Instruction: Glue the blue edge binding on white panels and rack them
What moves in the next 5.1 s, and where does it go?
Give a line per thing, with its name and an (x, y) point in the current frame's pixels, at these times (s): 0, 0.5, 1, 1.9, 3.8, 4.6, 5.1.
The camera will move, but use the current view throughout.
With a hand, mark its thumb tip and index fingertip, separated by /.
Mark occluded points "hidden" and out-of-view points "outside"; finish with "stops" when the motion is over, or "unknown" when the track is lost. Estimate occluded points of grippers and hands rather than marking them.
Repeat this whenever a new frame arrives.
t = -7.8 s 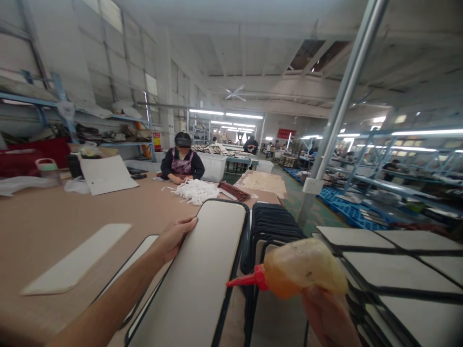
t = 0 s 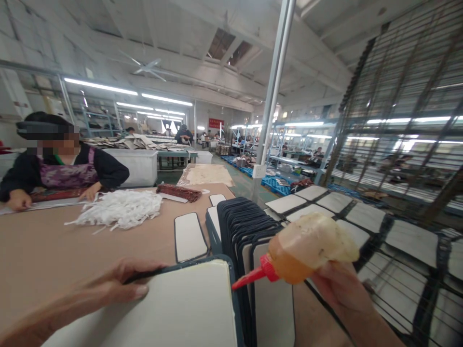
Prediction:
glue squeeze bottle with red nozzle: (307, 248) (303, 248) (306, 257) (323, 267) (291, 255) (288, 267) (287, 278)
white panel with blue edge binding: hidden hidden (175, 297) hidden (187, 283) (185, 287) (187, 282)
right hand: (316, 260)/(306, 229) (308, 253)/(302, 230) (310, 264)/(307, 248) (327, 279)/(329, 244) (289, 265)/(294, 247) (294, 275)/(297, 245) (291, 291)/(298, 273)

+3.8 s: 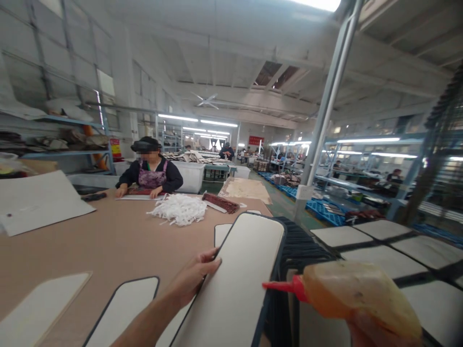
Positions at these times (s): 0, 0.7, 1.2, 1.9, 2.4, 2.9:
glue squeeze bottle with red nozzle: (351, 294) (348, 303) (348, 315) (378, 292) (367, 279) (368, 276)
white panel with blue edge binding: (235, 284) (231, 288) (232, 285) (234, 274) (240, 274) (238, 275)
left hand: (227, 260)/(230, 251) (230, 248)/(231, 240) (234, 241)/(233, 235) (236, 240)/(234, 233) (239, 246)/(237, 235) (237, 248)/(235, 237)
right hand: (349, 305)/(355, 286) (357, 314)/(360, 281) (354, 331)/(363, 314) (383, 304)/(380, 280) (374, 291)/(383, 259) (375, 286)/(387, 260)

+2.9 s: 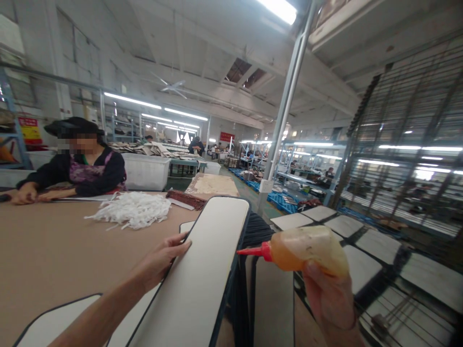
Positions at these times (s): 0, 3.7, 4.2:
glue squeeze bottle with red nozzle: (304, 251) hidden (280, 237)
white panel with blue edge binding: (199, 272) (208, 267) (215, 271)
left hand: (198, 244)/(198, 233) (194, 270)/(202, 251) (198, 269)/(207, 248)

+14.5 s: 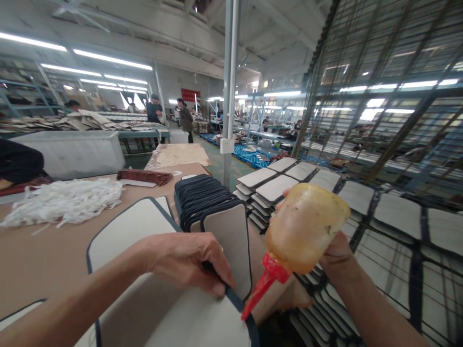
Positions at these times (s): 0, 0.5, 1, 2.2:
white panel with blue edge binding: (166, 307) (154, 318) (138, 321) (131, 298)
left hand: (228, 298)/(237, 308) (219, 310)/(230, 313) (211, 302)/(215, 314) (194, 246)/(188, 263)
right hand: (317, 224)/(292, 194) (306, 226)/(281, 194) (303, 230)/(287, 198) (302, 238)/(300, 212)

